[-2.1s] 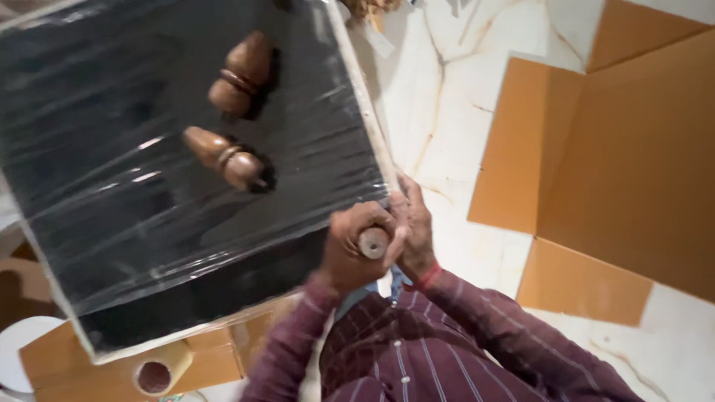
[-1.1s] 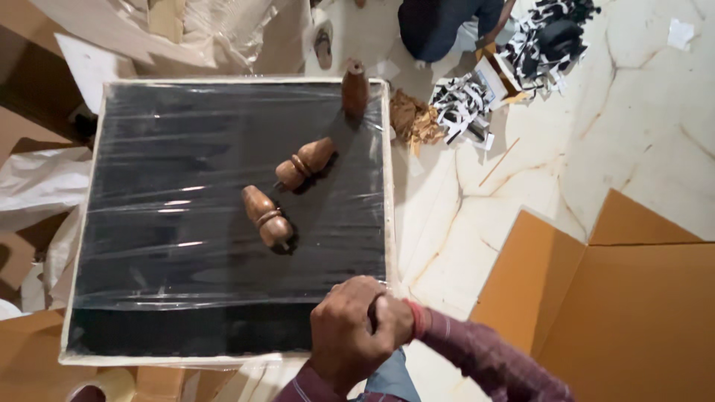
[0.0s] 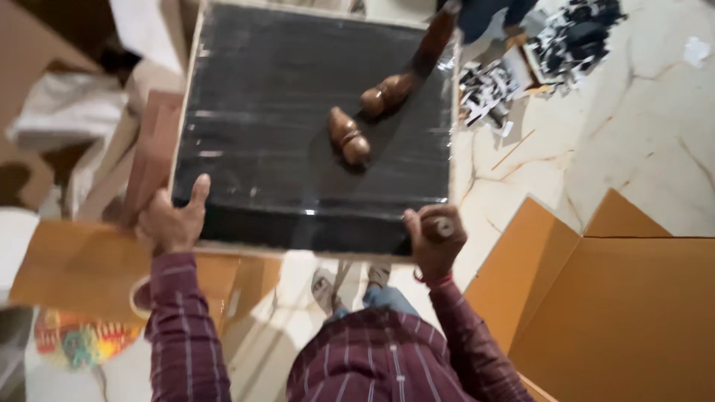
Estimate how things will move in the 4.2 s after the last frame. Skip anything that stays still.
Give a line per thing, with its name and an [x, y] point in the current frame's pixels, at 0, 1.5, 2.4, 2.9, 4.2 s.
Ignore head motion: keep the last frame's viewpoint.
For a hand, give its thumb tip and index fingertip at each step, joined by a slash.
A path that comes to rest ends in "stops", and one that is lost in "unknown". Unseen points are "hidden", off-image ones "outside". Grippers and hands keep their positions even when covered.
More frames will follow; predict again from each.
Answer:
plastic-wrapped ottoman with black underside: [321, 132] [344, 148] stops
turned wooden furniture leg: [438, 228] [492, 187] stops
turned wooden furniture leg: [349, 137] [351, 163] [335, 148] [331, 161] [311, 160]
left hand: [211, 175]/[174, 195] [266, 207]/[230, 182] [238, 101]/[203, 68] [201, 33]/[204, 34] [205, 34]/[203, 38]
right hand: [409, 211]/[426, 214] [348, 152]/[346, 156] [345, 152]/[332, 135] [324, 165]/[322, 148] [301, 163]/[301, 149]

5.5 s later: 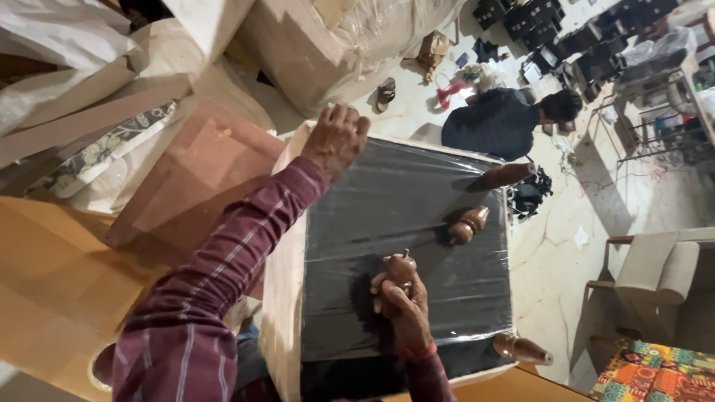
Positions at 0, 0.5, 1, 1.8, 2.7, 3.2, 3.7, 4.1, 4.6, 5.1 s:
turned wooden furniture leg: [399, 279] [398, 277] [404, 252] [363, 164] [380, 168] [358, 149] [339, 143] [343, 150] [369, 148] [356, 143]
left hand: [357, 130]/[359, 120] [357, 181]/[342, 165] [354, 213]/[334, 219] [354, 214]/[347, 202] [361, 204]/[341, 157] [359, 210]/[336, 162] [316, 183]/[289, 152] [321, 184]/[274, 155] [325, 186]/[279, 157] [331, 187]/[289, 158]
right hand: [390, 286]/[387, 260] [388, 282]/[387, 257] [393, 261]/[398, 235] [352, 176]/[358, 145] [364, 179]/[375, 152] [350, 163]/[343, 131] [334, 163]/[322, 147] [336, 165]/[331, 152] [353, 141]/[368, 154] [353, 148]/[362, 139]

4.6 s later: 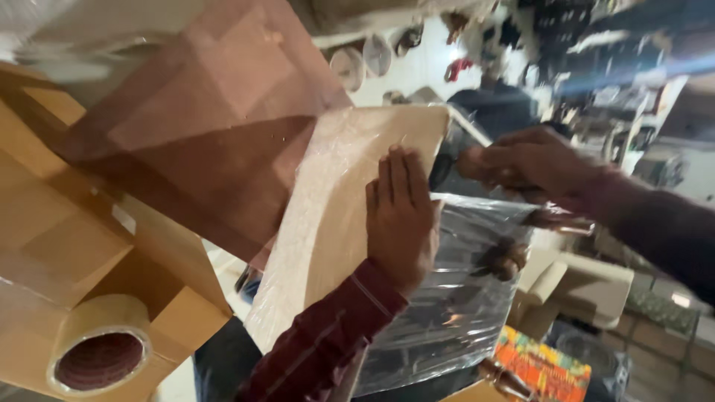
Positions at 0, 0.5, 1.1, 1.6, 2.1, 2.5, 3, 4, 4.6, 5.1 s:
turned wooden furniture leg: [492, 166] [498, 164] [527, 178] [553, 191] [531, 184] [532, 180] [531, 177] [553, 198] [563, 200] [555, 190]
left hand: [440, 202]/[408, 148] [442, 203]/[417, 153] [445, 201]/[426, 149] [460, 208]/[453, 151] [466, 208]/[458, 151] [460, 207]/[455, 153] [452, 206]/[451, 153] [637, 109]/[590, 45] [614, 133]/[573, 70] [565, 171]/[515, 115]
right hand: [484, 153]/[478, 167] [496, 172]/[501, 160] [509, 187]/[537, 152] [535, 205]/[553, 171] [517, 188]/[527, 167] [499, 183]/[547, 147] [506, 165]/[552, 157] [614, 243]/[572, 163] [640, 244]/[596, 158] [705, 165]/[633, 84]

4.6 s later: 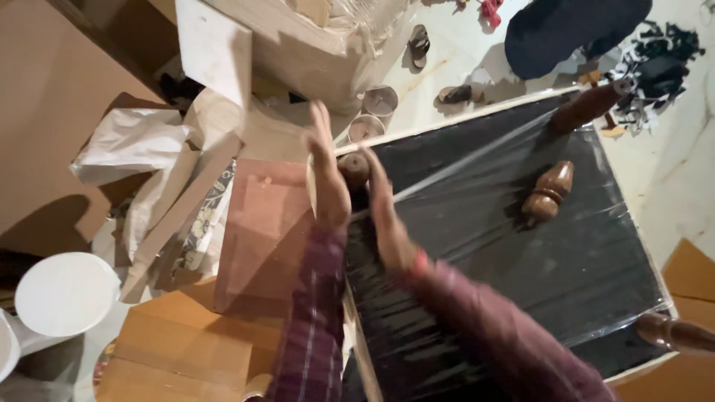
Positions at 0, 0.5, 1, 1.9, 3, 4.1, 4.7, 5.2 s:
turned wooden furniture leg: [354, 170] [350, 165] [352, 169] [348, 171] [367, 167] [345, 163] [349, 156] [346, 152]
left hand: [306, 119]/[309, 80] [325, 158]/[319, 133] [350, 186]/[326, 154] [263, 96]/[265, 66] [352, 143]/[344, 126] [366, 150]/[313, 110] [368, 136]/[357, 137] [359, 132]/[322, 112]
right hand: [391, 167]/[348, 123] [361, 76]/[292, 82] [357, 46]/[271, 66] [405, 138]/[349, 97] [369, 134]/[312, 120] [356, 197]/[323, 132] [309, 151]/[314, 138] [322, 179]/[293, 144]

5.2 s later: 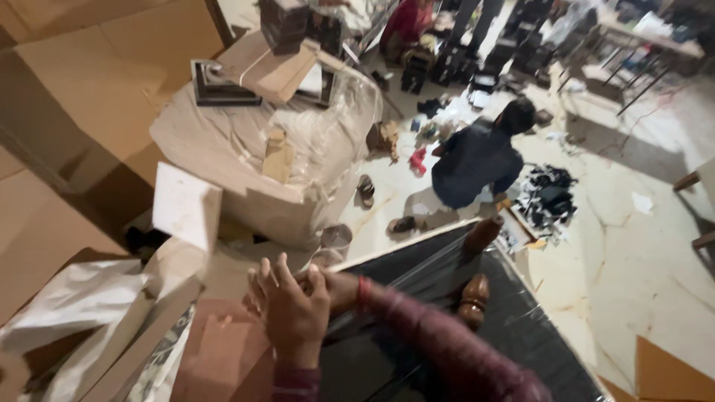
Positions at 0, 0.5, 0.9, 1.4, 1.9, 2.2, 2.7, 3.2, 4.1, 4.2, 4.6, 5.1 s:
plastic-wrapped ottoman with black underside: [430, 346] [430, 346] [430, 346] [437, 376] [435, 382] [439, 389] [441, 386] [434, 365] outside stops
turned wooden furniture leg: [304, 288] [302, 291] [304, 302] [297, 295] [304, 296] [303, 306] [303, 306] [303, 306] hidden hidden hidden hidden
turned wooden furniture leg: [473, 301] [473, 301] [473, 301] [473, 301] [476, 307] [501, 354] outside outside outside outside outside outside
left hand: [313, 270]/[282, 257] [307, 272]/[302, 278] [323, 289]/[327, 290] [326, 267]/[317, 279] [346, 296]/[335, 289] [292, 374]/[274, 344] unknown
right hand: [283, 313]/[258, 286] [282, 323]/[279, 300] [268, 308]/[291, 297] [392, 328]/[402, 310] [447, 302]/[481, 300] [487, 349]/[486, 344] outside outside outside outside outside outside

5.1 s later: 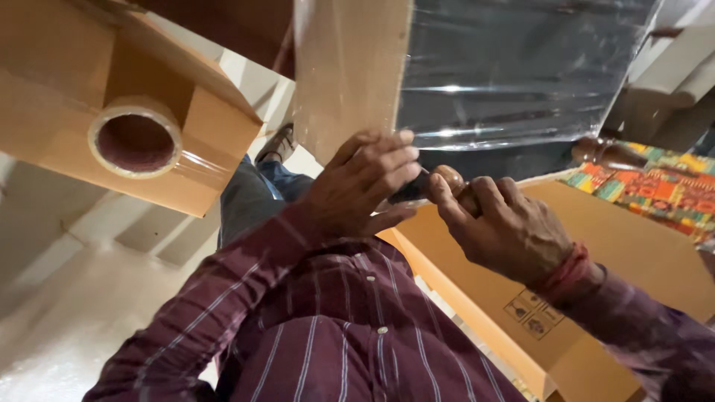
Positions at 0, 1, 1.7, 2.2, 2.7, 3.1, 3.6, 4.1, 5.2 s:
turned wooden furniture leg: [460, 192] [466, 182] [462, 190] [460, 178] [461, 168] [455, 180] [458, 181] [453, 187] [471, 195]
left hand: [413, 210]/[414, 166] [399, 184]/[423, 148] [390, 176]/[415, 144] [391, 170]/[415, 142] [390, 168]/[412, 140] [389, 170]/[410, 144] [382, 170]/[406, 145] [381, 175]/[396, 142] [442, 225]/[414, 130]
right hand: [455, 206]/[438, 175] [450, 199]/[449, 171] [459, 212]/[470, 138] [461, 198]/[473, 157] [445, 173]/[467, 171] [455, 202]/[455, 170] [445, 184]/[457, 167] [419, 202]/[461, 163] [536, 123]/[477, 32]

